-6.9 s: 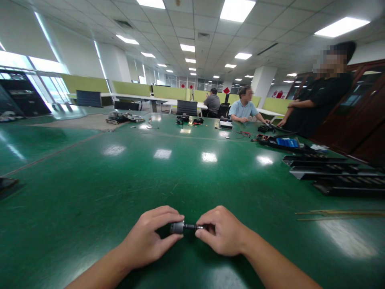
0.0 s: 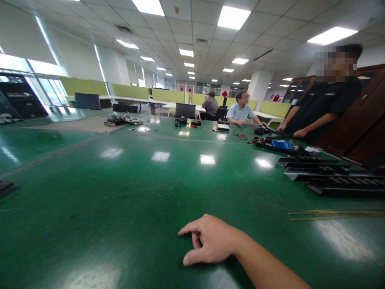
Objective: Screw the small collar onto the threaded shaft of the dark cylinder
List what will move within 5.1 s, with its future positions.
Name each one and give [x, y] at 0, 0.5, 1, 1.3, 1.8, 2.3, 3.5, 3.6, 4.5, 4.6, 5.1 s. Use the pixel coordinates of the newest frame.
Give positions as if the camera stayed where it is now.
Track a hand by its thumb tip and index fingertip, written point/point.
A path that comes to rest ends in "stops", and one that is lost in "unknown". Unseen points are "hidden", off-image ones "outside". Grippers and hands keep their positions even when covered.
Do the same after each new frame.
dark cylinder with threaded shaft and collar: hidden [123, 203] [183, 238] [181, 236] [181, 235] [181, 236] [181, 235] [181, 235] [181, 233] stops
right hand: [188, 271]/[178, 237] [197, 212]/[190, 210] [201, 223]/[198, 231] [195, 230]/[196, 238] [192, 234]/[193, 241] [193, 238]/[193, 241] [195, 239]/[195, 239] [195, 238]/[195, 238] [198, 236]/[198, 238] stops

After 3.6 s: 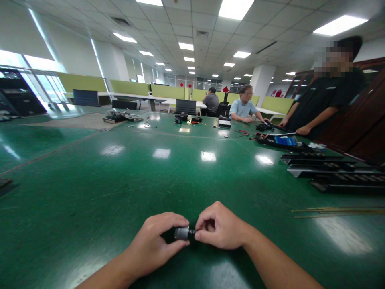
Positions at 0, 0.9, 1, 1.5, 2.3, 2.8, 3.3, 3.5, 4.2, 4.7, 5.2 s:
dark cylinder with threaded shaft and collar: [183, 234] [183, 232] [182, 231] [182, 230] [182, 229] [182, 228] [181, 227] [181, 226] [180, 224] stops
left hand: [186, 240]/[189, 226] [185, 238]/[188, 224] [184, 238]/[187, 224] [184, 237]/[187, 223] [183, 235]/[187, 222] [183, 234]/[186, 221] [182, 232]/[185, 219] [182, 231]/[185, 218] [182, 231]/[184, 217] stops
right hand: [198, 237]/[198, 237] [201, 235]/[201, 237] [201, 235]/[201, 236] [199, 236]/[201, 235] [202, 236]/[204, 234] [203, 235]/[205, 234] [203, 233]/[206, 232] [203, 231]/[206, 231] [204, 231]/[207, 230] stops

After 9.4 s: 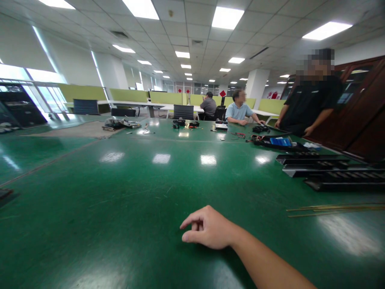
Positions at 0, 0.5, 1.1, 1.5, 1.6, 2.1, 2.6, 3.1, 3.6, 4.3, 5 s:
dark cylinder with threaded shaft and collar: hidden [125, 202] [180, 225] stops
right hand: [182, 243]/[180, 231] [192, 236]/[186, 222] [188, 246]/[187, 223] [189, 235]/[187, 224] [189, 234]/[186, 224] [189, 232]/[187, 227] [189, 232]/[188, 227] stops

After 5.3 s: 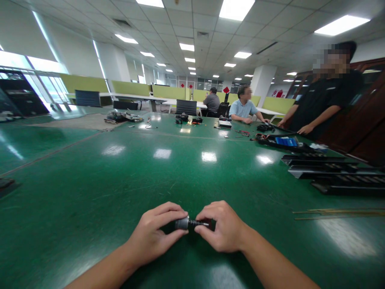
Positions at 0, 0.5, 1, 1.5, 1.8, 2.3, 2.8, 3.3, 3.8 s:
dark cylinder with threaded shaft and collar: [184, 223] [183, 222] [183, 222] [182, 221] [182, 220] [181, 219] [181, 218] stops
left hand: [183, 229]/[188, 217] [183, 228]/[188, 216] [182, 227]/[187, 215] [182, 226]/[187, 214] [181, 226]/[186, 213] [180, 225]/[185, 213] [179, 223]/[185, 211] stops
right hand: [198, 230]/[197, 227] [198, 229]/[198, 227] [199, 228]/[198, 226] [199, 227]/[199, 226] [200, 226]/[199, 225] [200, 226]/[199, 225] [201, 225]/[200, 223] stops

